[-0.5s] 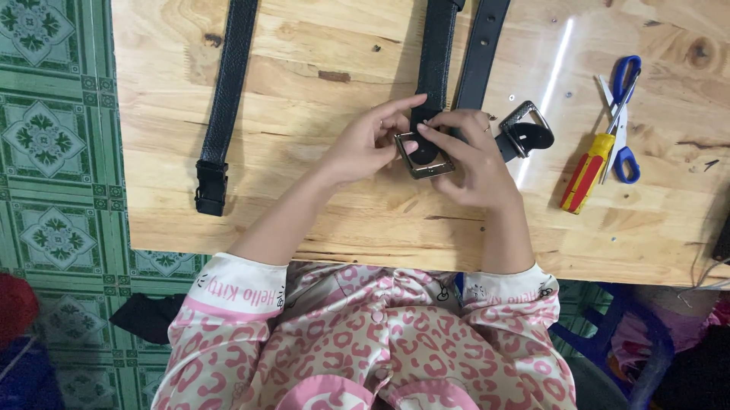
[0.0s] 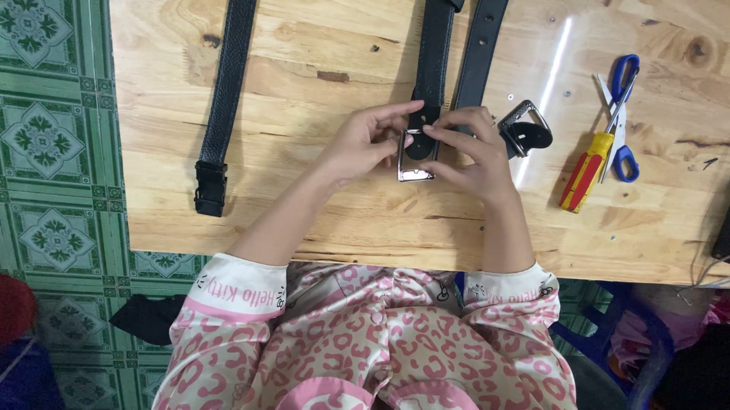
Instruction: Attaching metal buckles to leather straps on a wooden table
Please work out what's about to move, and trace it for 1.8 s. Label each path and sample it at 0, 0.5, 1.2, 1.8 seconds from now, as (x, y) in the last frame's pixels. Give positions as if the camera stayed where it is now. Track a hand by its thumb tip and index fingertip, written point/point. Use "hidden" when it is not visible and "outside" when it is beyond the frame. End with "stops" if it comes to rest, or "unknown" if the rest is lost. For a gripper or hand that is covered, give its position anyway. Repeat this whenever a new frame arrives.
rectangular metal buckle: (419, 155) (427, 156) (422, 139) hidden
left hand: (411, 142)/(418, 103) (404, 138)/(426, 120) (413, 134)/(414, 84) (422, 129)/(422, 96)
right hand: (419, 163)/(425, 130) (442, 131)/(425, 125) (446, 132)/(432, 122) (430, 160)/(420, 152)

